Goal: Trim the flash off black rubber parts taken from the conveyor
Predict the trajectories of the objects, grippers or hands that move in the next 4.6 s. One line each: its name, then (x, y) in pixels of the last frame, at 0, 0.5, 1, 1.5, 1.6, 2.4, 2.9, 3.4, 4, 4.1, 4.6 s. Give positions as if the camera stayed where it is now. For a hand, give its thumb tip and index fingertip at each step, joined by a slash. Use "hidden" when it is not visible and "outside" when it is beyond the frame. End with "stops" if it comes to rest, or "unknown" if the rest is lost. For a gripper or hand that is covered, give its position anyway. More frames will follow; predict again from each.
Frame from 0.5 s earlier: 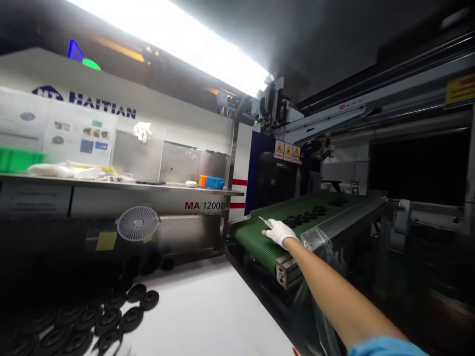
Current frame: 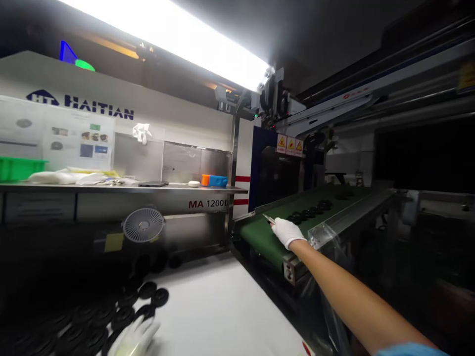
white utility knife: (269, 220) outside outside outside outside outside outside hidden hidden hidden hidden
round black rubber part: (273, 226) outside outside outside outside outside outside outside outside outside outside
right hand: (268, 228)/(271, 227) outside outside outside outside outside outside outside outside outside outside

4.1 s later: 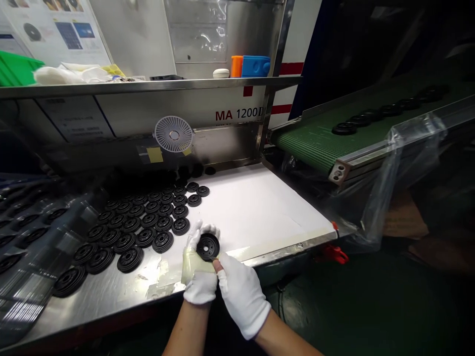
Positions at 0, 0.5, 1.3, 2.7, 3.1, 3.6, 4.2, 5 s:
white utility knife: hidden hidden hidden hidden hidden hidden (283, 289) (270, 287)
round black rubber part: (208, 247) (208, 248) (209, 250) (220, 251) (223, 252) (210, 256) (219, 293) (212, 302)
left hand: (200, 232)/(199, 225) (200, 230)/(199, 227) (205, 232)/(209, 227) (211, 232)/(217, 219) (214, 240)/(221, 225) (201, 241)/(209, 230) (210, 266)/(230, 268) (205, 279)/(220, 266)

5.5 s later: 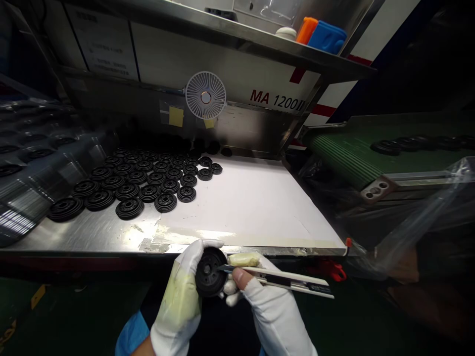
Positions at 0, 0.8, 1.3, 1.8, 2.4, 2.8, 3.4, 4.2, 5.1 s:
white utility knife: (278, 279) (277, 281) (277, 279) (277, 278) (287, 266) (278, 272) (284, 282) (284, 274) (409, 118)
round black rubber part: (211, 271) (214, 273) hidden hidden (217, 263) (222, 266) (224, 268) (230, 281) hidden
round black rubber part: (386, 147) (386, 147) (386, 147) (386, 147) (386, 147) (386, 147) (386, 147) (386, 147) (362, 146)
left hand: (206, 252)/(215, 245) (216, 260)/(225, 252) unknown
right hand: (235, 265)/(230, 268) (233, 266)/(230, 272) (235, 265)/(231, 269) (234, 266)/(231, 268) (257, 257)/(257, 257) (253, 259)/(253, 264) (248, 270)/(248, 268) (257, 286)/(259, 291) (398, 124)/(407, 113)

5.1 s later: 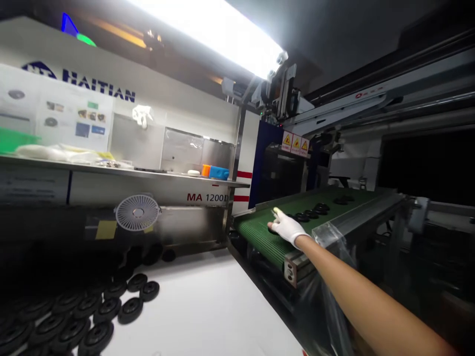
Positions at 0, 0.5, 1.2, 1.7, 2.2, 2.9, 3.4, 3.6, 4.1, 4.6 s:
white utility knife: (276, 215) (262, 221) outside outside outside outside outside outside outside outside
round black rubber part: (273, 227) (260, 230) outside outside outside outside outside outside outside outside
right hand: (273, 219)/(274, 211) (260, 226)/(262, 227) outside outside outside outside outside outside outside outside

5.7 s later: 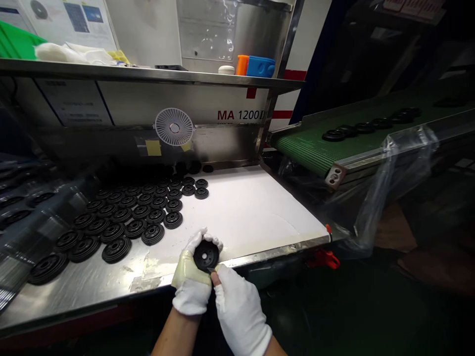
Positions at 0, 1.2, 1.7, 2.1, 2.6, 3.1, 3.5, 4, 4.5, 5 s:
white utility knife: (213, 272) (269, 285) (268, 284) (267, 283) (265, 282) (262, 284) (262, 283) (264, 285) (261, 282) (259, 280)
round black rubber part: (206, 256) (213, 249) (215, 258) (218, 275) (204, 288) stops
left hand: (203, 236)/(203, 230) (204, 235)/(208, 221) (211, 238)/(215, 234) (210, 249)/(226, 247) (194, 255)/(222, 277) (199, 263)/(225, 272) (197, 260)/(225, 282) (200, 260)/(228, 286) (198, 259)/(223, 294) (198, 260)/(221, 294)
right hand: (219, 274)/(219, 286) (264, 266)/(252, 263) unknown

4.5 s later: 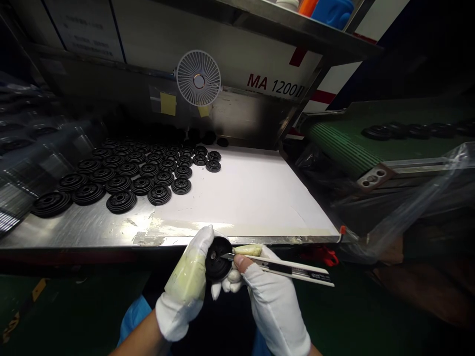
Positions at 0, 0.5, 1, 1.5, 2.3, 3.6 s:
round black rubber part: (217, 258) (217, 259) (216, 260) (216, 256) (221, 257) (220, 267)
left hand: (210, 229)/(234, 269) (209, 230)/(232, 268) (207, 231)/(236, 261) (205, 227)/(234, 257) (222, 256)/(217, 245) (228, 259)/(227, 249)
right hand: (238, 251)/(236, 264) (236, 252)/(235, 265) (235, 254)/(233, 271) (237, 258)/(234, 268) (248, 255)/(249, 260) (256, 255)/(257, 270)

